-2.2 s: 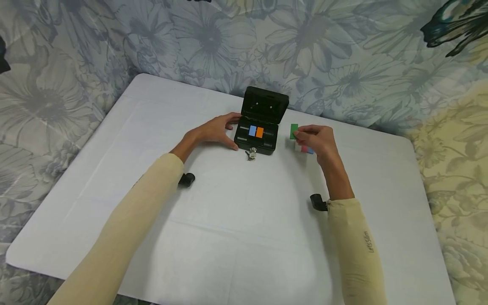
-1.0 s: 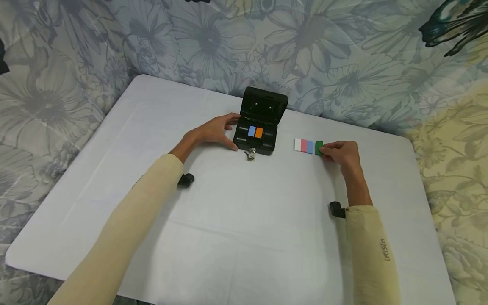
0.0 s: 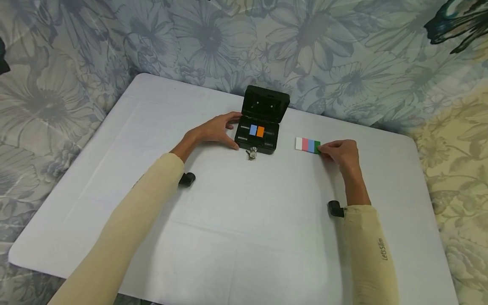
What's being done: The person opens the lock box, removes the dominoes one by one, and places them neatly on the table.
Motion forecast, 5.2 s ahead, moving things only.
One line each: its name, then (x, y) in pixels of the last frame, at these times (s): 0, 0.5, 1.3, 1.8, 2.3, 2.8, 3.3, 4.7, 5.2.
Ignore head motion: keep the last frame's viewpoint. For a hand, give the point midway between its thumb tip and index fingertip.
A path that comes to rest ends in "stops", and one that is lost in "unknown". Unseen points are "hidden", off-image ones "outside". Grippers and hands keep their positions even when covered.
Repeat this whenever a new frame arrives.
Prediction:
light blue domino: (253, 130) (253, 130) (253, 130) (253, 130) (253, 130) (253, 130) (252, 130) (261, 126) (272, 127)
right hand: (329, 147) (329, 143) (303, 130) (281, 125) (267, 122) (264, 123) (261, 124) (271, 122) (282, 123)

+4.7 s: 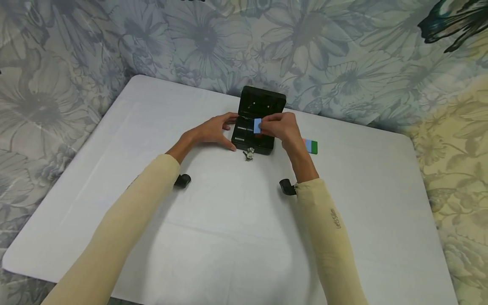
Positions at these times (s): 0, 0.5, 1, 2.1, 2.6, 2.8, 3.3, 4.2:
light blue domino: (258, 126) (269, 127) (288, 130) (323, 142) (322, 148) stops
right hand: (267, 122) (279, 124) (297, 126) (332, 140) (331, 145) (331, 145) (331, 138) (289, 123)

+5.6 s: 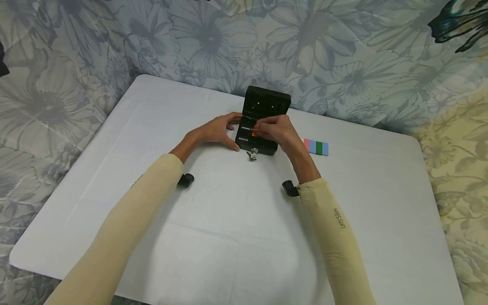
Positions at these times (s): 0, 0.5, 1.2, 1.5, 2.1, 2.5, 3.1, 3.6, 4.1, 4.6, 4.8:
orange domino: (255, 132) (256, 131) (254, 131) (254, 131) (254, 131) (254, 130) (257, 126) (270, 128) (297, 130) (323, 137) (332, 143)
right hand: (264, 124) (272, 121) (266, 127) (264, 126) (262, 128) (262, 127) (267, 123) (281, 125) (309, 127) (333, 134) (342, 140)

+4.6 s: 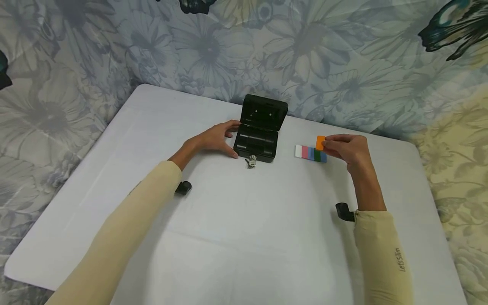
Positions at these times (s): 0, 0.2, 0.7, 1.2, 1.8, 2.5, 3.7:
orange domino: (320, 143) (330, 149) (333, 156) (330, 157) (329, 157) (329, 157) hidden
right hand: (330, 140) (339, 146) (345, 153) (342, 155) (342, 149) (316, 129) (297, 113)

